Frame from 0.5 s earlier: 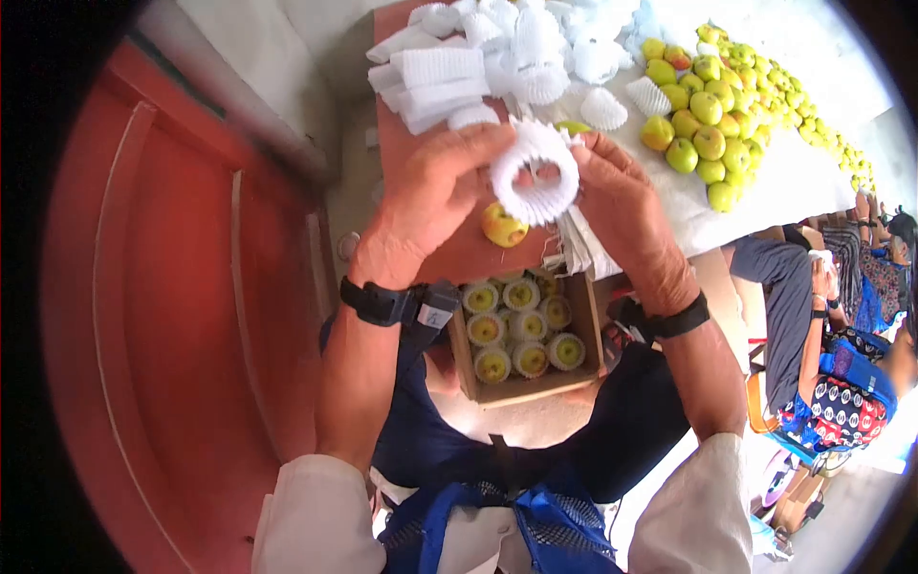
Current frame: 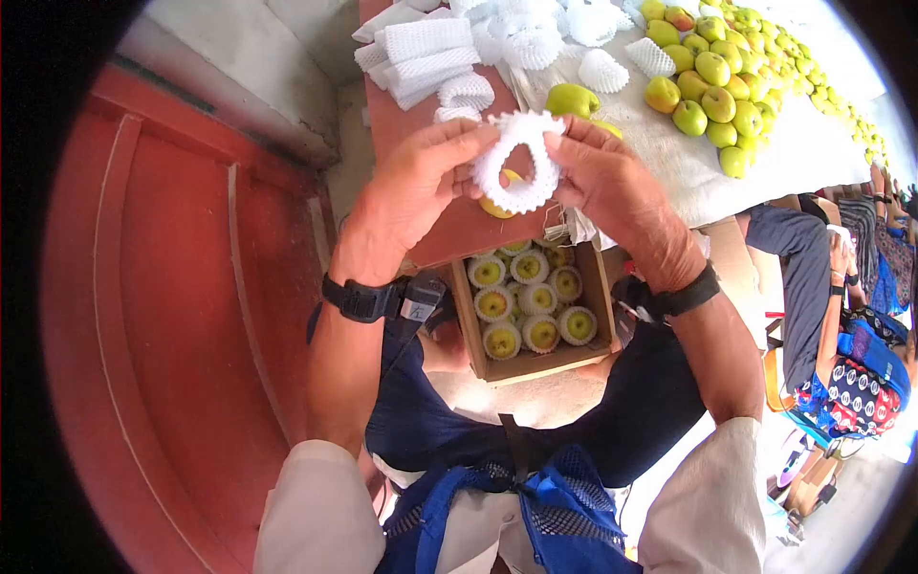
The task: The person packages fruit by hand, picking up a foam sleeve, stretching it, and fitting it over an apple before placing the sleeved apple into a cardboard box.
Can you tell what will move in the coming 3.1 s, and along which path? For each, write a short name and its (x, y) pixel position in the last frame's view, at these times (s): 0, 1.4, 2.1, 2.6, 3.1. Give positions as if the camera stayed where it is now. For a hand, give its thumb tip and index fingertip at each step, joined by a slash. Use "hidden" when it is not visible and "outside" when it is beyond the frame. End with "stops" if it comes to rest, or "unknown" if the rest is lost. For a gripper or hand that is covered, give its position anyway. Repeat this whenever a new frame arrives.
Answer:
white foam net sleeve: (518, 164) (520, 181) (541, 153) (541, 144) (541, 140)
yellow apple with red blush: (501, 194) (518, 173) (537, 143) (537, 136) (543, 137)
left hand: (474, 130)/(501, 130) (473, 149)/(486, 157) (488, 124)/(507, 130) (486, 108)/(503, 119) (495, 106)/(502, 121)
right hand: (550, 133)/(531, 138) (547, 145)/(534, 152) (576, 116)/(558, 117) (585, 108)/(566, 106) (563, 127)/(553, 116)

